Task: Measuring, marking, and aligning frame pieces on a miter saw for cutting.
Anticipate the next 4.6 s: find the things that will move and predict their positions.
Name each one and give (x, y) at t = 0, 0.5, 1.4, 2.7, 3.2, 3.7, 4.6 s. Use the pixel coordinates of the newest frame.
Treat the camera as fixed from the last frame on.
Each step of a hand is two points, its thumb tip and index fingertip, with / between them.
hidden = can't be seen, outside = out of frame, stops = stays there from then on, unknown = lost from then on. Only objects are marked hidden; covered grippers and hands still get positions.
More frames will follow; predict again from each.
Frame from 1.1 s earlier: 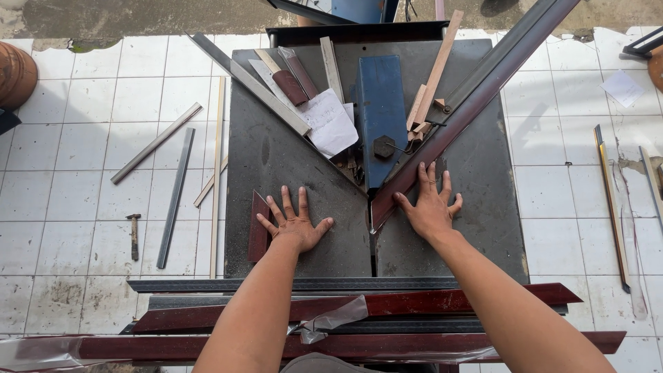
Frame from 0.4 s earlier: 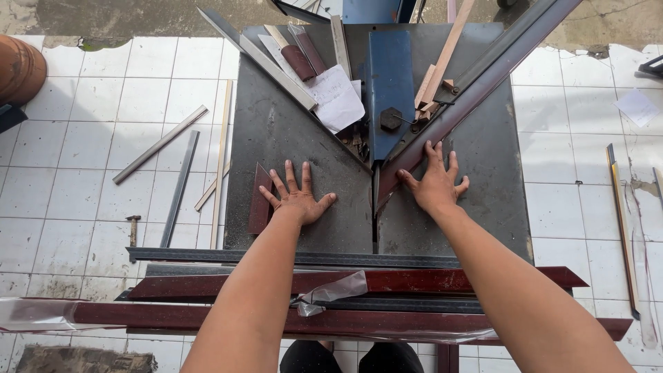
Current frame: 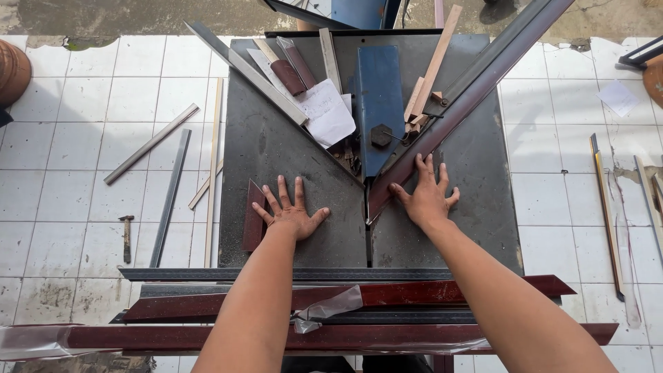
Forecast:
long maroon frame molding: (468, 104) (466, 127) (469, 129) (474, 116) (475, 114) (473, 113) (469, 95)
left hand: (327, 206)/(298, 179) (328, 225)/(298, 197) unknown
right hand: (394, 183)/(419, 157) (390, 220)/(394, 201) (386, 218)/(385, 204) (393, 198)/(417, 172) (390, 200)/(415, 173) (393, 197)/(416, 173) (389, 175)/(416, 148)

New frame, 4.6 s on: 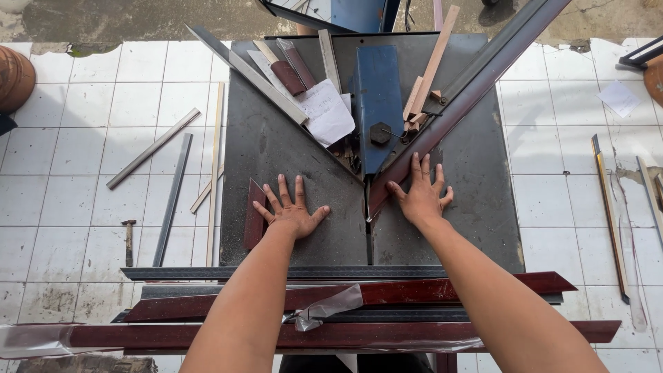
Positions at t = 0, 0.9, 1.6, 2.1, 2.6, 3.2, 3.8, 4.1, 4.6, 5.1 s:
long maroon frame molding: (466, 104) (474, 118) (475, 115) (473, 117) (472, 117) (463, 98) (467, 114) (471, 121) (466, 133) (466, 136)
left hand: (327, 205)/(298, 178) (329, 228)/(300, 199) (330, 226)/(301, 198) (330, 226)/(301, 198) (330, 227)/(300, 199) (329, 199)/(301, 173) (329, 213)/(299, 186) unknown
right hand: (391, 182)/(416, 156) (393, 203)/(416, 178) (395, 202)/(417, 177) (394, 202)/(416, 177) (394, 202)/(416, 178) (392, 175)/(414, 152) (391, 190)/(415, 165) (392, 211)/(413, 186) (393, 228)/(390, 209) (393, 226)/(391, 212)

